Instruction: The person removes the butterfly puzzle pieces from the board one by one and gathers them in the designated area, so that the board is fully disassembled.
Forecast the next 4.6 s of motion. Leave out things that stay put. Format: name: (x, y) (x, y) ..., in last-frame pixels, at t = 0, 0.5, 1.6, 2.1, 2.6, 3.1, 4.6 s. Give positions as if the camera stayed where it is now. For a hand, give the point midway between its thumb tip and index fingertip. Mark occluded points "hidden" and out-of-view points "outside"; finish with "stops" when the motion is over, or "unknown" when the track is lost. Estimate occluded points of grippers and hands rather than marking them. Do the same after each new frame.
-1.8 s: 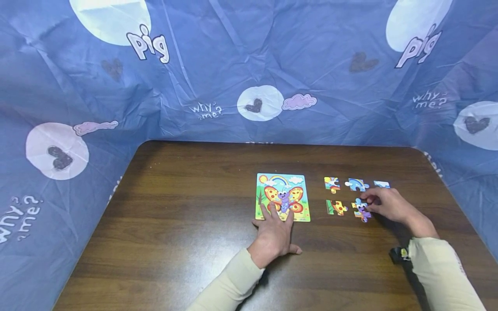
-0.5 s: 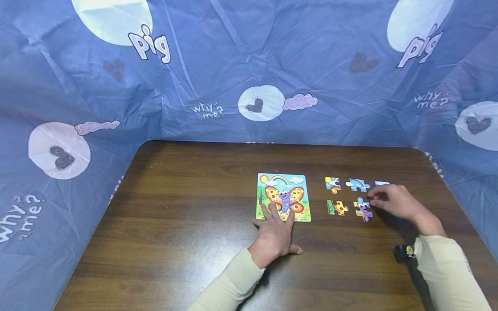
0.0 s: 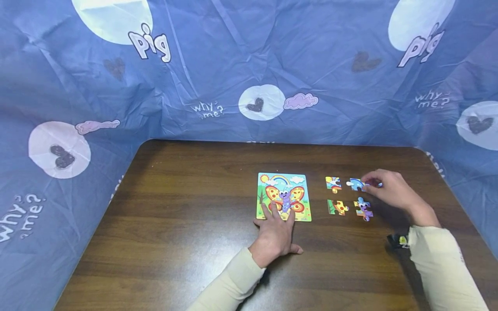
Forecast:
yellow upper wing puzzle piece: (297, 194) (297, 194) (297, 195) (296, 194) (297, 194) (302, 193) (382, 204)
right hand: (353, 183) (312, 179) (286, 195) (287, 194) (289, 195) (293, 193) (373, 201)

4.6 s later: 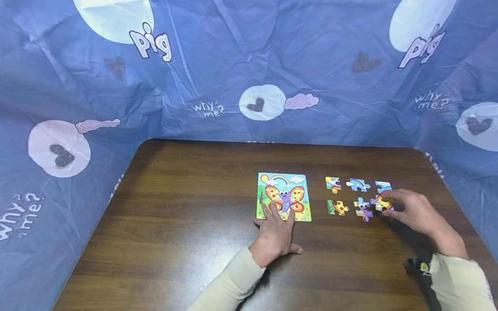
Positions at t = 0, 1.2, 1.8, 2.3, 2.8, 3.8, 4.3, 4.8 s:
yellow upper wing puzzle piece: (382, 204) (390, 214) stops
right hand: (373, 202) (380, 211) (386, 205) (372, 189) (317, 181) (271, 203) (271, 205) (267, 205)

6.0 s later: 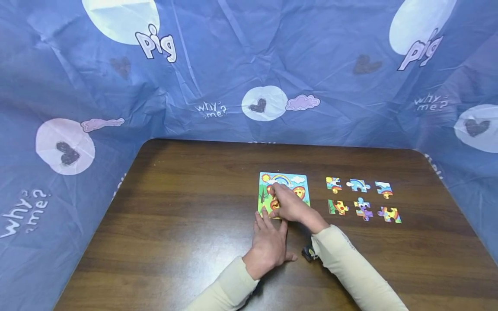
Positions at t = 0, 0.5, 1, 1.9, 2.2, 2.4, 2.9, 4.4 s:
green corner puzzle piece with red wing tip: (268, 208) (271, 204) (271, 204) (286, 196) (296, 193) (302, 193) (321, 199) (342, 229)
right hand: (267, 203) (271, 198) (272, 199) (285, 190) (295, 188) (302, 188) (321, 196) (340, 223)

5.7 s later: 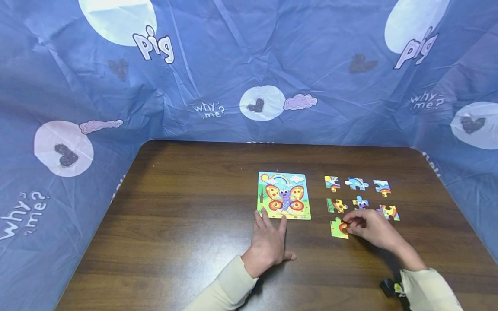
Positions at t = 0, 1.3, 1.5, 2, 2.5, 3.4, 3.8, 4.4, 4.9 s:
right hand: (338, 222) (327, 188) (317, 185) (293, 185) (281, 196) (275, 205) stops

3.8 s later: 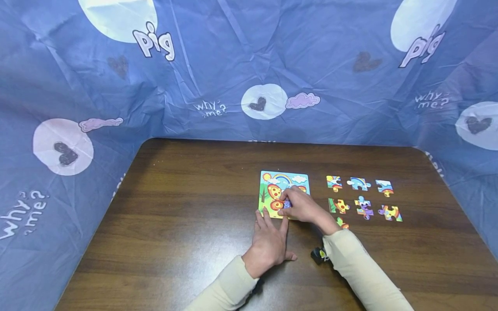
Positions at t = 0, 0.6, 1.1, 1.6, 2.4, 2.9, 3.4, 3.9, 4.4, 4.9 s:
purple butterfly tail puzzle piece: (287, 206) (287, 207) (287, 206) (288, 206) (294, 204) (313, 205) (336, 209) (363, 220) (373, 234) (373, 234)
right hand: (277, 204) (277, 204) (278, 203) (282, 198) (291, 194) (309, 195) (331, 200) (356, 210) (363, 222) (361, 222)

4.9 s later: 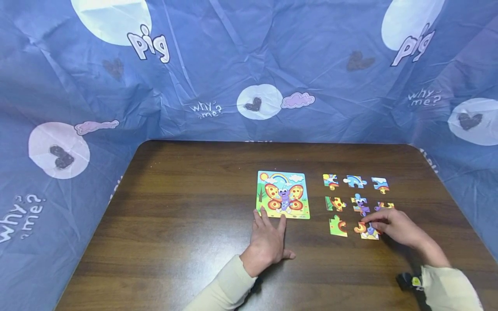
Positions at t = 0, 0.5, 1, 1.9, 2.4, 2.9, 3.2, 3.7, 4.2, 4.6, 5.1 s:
right hand: (358, 220) (358, 218) (358, 224) (358, 228) (361, 209) (343, 192) (321, 189) (294, 196) (287, 203) (287, 206) (288, 208)

